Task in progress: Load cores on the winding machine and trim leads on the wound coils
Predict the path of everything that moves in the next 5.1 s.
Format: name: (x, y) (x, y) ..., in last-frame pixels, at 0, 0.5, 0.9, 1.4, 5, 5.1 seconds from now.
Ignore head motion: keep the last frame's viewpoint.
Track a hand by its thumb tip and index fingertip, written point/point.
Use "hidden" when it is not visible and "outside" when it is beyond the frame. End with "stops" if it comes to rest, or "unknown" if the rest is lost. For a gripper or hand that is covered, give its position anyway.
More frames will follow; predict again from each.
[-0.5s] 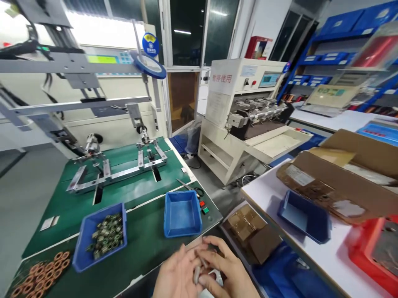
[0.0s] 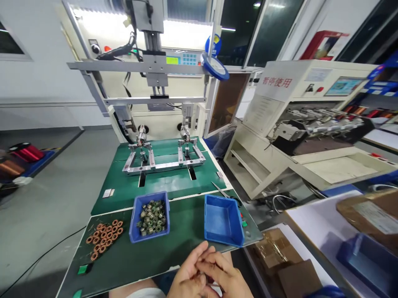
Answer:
empty blue plastic bin: (223, 220) (220, 218) (195, 213) (186, 208) (189, 203) (189, 203)
copper-wound coil: hidden hidden hidden hidden (159, 244) (169, 243)
left hand: (203, 278)/(205, 245) (148, 227)/(159, 218) (147, 220)/(164, 207) (164, 215)/(168, 204) (156, 248)/(162, 241) (165, 246)/(171, 239)
right hand: (199, 288)/(193, 267) (221, 217)/(226, 206) (205, 208)/(201, 202) (191, 198)/(188, 200) (165, 251)/(164, 245) (172, 246)/(168, 243)

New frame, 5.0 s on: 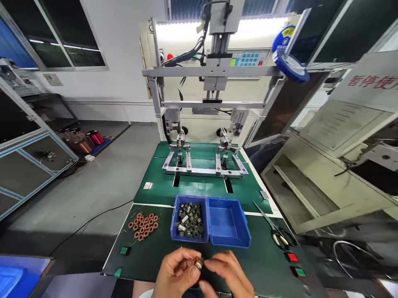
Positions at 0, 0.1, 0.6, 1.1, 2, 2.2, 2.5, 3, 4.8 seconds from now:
black-handled scissors: (275, 229) (275, 229) (275, 229) (275, 229) (276, 228) (282, 226) (267, 250) (254, 247) hidden
copper-wound coil: (199, 262) (211, 266) (227, 282) (235, 282) (227, 240) (224, 232) (226, 229) (226, 228) hidden
left hand: (199, 269)/(201, 258) (209, 271)/(211, 260) (223, 279)/(225, 271) (237, 275)/(238, 279) (230, 230)/(228, 235) (227, 222)/(225, 229) (232, 219)/(229, 226) (238, 221)/(232, 228) (164, 246)/(171, 243)
right hand: (206, 273)/(206, 266) (213, 270)/(212, 267) (233, 267)/(221, 261) (240, 265)/(235, 278) (284, 233)/(278, 233) (288, 230)/(281, 226) (281, 266)/(263, 246) (266, 253)/(251, 240) unknown

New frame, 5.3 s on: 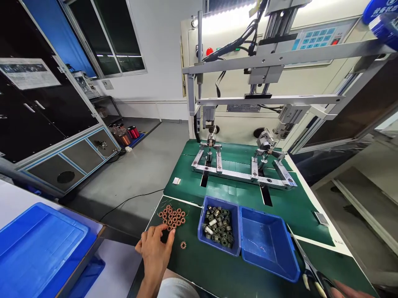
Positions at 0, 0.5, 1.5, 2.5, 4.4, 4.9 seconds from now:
black-handled scissors: hidden (316, 271) (316, 271) (339, 285) hidden hidden
copper-wound coil: (170, 228) (215, 259) outside (267, 264) (178, 243) (179, 243)
left hand: (170, 228)/(168, 226) (220, 266)/(217, 255) outside (278, 252)/(271, 260) (180, 241)/(180, 237) (175, 227)/(173, 223)

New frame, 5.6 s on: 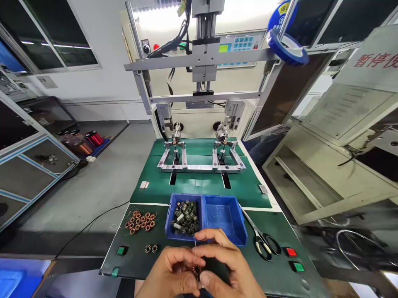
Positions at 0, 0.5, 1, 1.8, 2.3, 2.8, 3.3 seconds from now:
black-handled scissors: (259, 235) (259, 235) (259, 235) (259, 235) (263, 236) (265, 250) (256, 240)
copper-wound coil: (196, 271) (208, 284) (214, 287) (217, 268) (215, 247) (221, 232) (221, 231)
left hand: (197, 283)/(201, 264) (204, 280)/(214, 279) (216, 281)/(219, 280) (221, 261)/(223, 275) (221, 234)/(219, 243) (232, 222)/(228, 232) (231, 221)/(228, 231)
right hand: (201, 275)/(195, 250) (213, 273)/(207, 276) (216, 271)/(213, 282) (230, 250)/(225, 242) (270, 243)/(266, 237) (278, 262)/(256, 244) (261, 250)/(247, 241)

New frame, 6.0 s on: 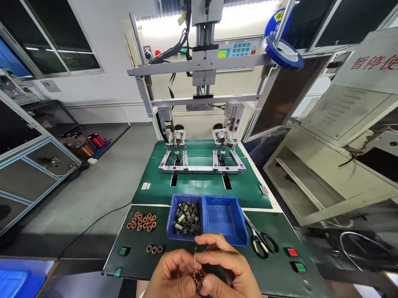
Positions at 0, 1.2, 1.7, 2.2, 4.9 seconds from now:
copper-wound coil: (198, 277) (214, 285) (216, 284) (213, 258) (193, 293)
left hand: (196, 282)/(197, 270) (217, 286)/(224, 294) (221, 279)/outside (218, 245)/(219, 254) (203, 288)/outside
right hand: (205, 285)/(197, 259) (213, 266)/(215, 287) (215, 265)/(212, 276) (270, 242)/(262, 235) (194, 282)/(189, 285)

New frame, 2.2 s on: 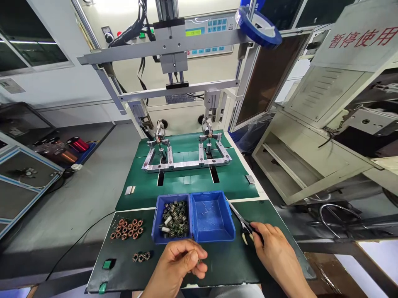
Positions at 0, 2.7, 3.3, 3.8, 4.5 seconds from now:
black-handled scissors: (247, 226) (235, 237) (235, 237) (235, 237) (249, 226)
copper-wound coil: (195, 264) outside outside outside (180, 261)
left hand: (200, 250)/(202, 257) outside (183, 297)/outside (183, 297)/outside (179, 249)/(185, 254)
right hand: (257, 231)/(250, 224) (177, 291)/(171, 296) (180, 289)/outside unknown

